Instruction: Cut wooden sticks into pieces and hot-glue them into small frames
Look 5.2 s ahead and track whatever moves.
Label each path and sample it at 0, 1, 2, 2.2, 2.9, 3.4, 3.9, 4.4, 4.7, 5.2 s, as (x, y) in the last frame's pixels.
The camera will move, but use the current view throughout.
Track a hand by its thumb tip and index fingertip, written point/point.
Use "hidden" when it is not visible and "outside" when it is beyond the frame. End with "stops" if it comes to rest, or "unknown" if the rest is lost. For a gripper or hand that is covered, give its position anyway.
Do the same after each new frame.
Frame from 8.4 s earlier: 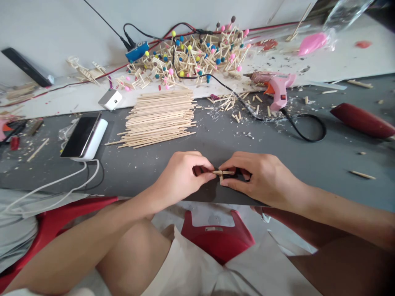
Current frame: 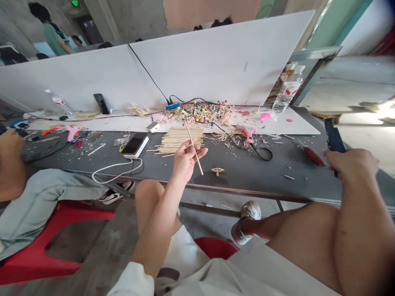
long wooden stick: (194, 150) (209, 161) (209, 169) (202, 166) (198, 166) stops
blue cutting pliers: (335, 144) (248, 158) (255, 157) (244, 163) (232, 169) stops
left hand: (196, 148)/(195, 141) (215, 158)/(207, 161) (222, 171)/(228, 172) (216, 163)/(221, 158) (212, 162)/(217, 158) (212, 163)/(217, 159) (213, 163)/(216, 161) (212, 163)/(216, 161) (214, 162)/(216, 159) (217, 161)/(215, 168)
right hand: (322, 157)/(330, 159) (234, 165)/(236, 167) (238, 166)/(240, 167) (234, 172)/(236, 174) (228, 180)/(234, 185) (228, 180)/(235, 185) (229, 179)/(232, 184) stops

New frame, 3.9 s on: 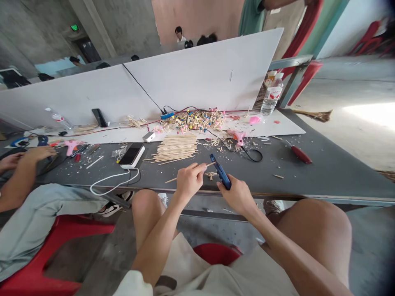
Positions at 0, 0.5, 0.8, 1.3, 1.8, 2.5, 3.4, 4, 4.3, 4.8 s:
left hand: (204, 168)/(208, 166) (203, 168)/(207, 166) (205, 168)/(207, 165) (207, 166)/(207, 174) (204, 165)/(205, 175) (204, 168)/(208, 163) stops

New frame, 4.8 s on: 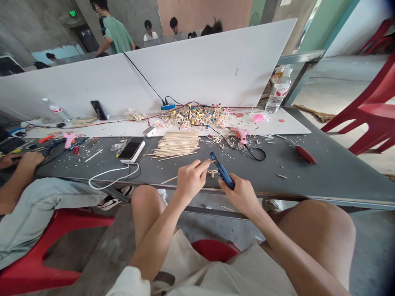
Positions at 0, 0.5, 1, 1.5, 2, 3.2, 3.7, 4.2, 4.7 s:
blue cutting pliers: (223, 171) (223, 171) (222, 171) (222, 171) (222, 172) (221, 169) (251, 168) (226, 171) (220, 174)
left hand: (206, 166)/(211, 162) (205, 166)/(211, 163) (206, 165)/(211, 163) (206, 164)/(208, 165) (206, 165)/(209, 163) (206, 165)/(209, 165) (209, 167)/(213, 166) (206, 165)/(209, 154) (205, 165)/(209, 156)
right hand: (220, 180)/(226, 187) (220, 180)/(226, 187) (221, 181)/(225, 187) (221, 181)/(226, 188) (220, 181)/(226, 187) (219, 179)/(226, 187) (241, 167)/(241, 171) (220, 180)/(224, 186) (218, 185)/(219, 187)

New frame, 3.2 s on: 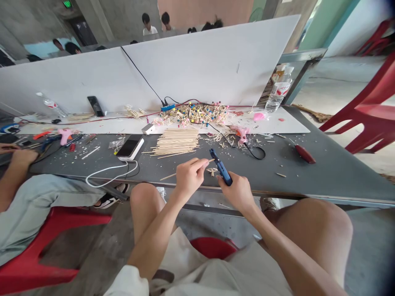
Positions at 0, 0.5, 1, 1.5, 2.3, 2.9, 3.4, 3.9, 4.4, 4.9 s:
long wooden stick: (187, 169) (190, 168) (192, 167) (189, 168) (201, 165) (200, 167) stops
blue cutting pliers: (222, 168) (251, 166) (227, 169) (220, 172) (220, 173) stops
left hand: (207, 163)/(209, 163) (209, 165)/(214, 165) (207, 163)/(209, 152) (205, 163)/(210, 154) (207, 165)/(210, 166) (204, 166)/(209, 167) (204, 165)/(210, 164) (204, 165)/(210, 166) (206, 165)/(208, 167) (205, 165)/(208, 169)
right hand: (220, 177)/(226, 185) (241, 165)/(241, 169) (221, 178)/(224, 184) (218, 183)/(219, 185) stops

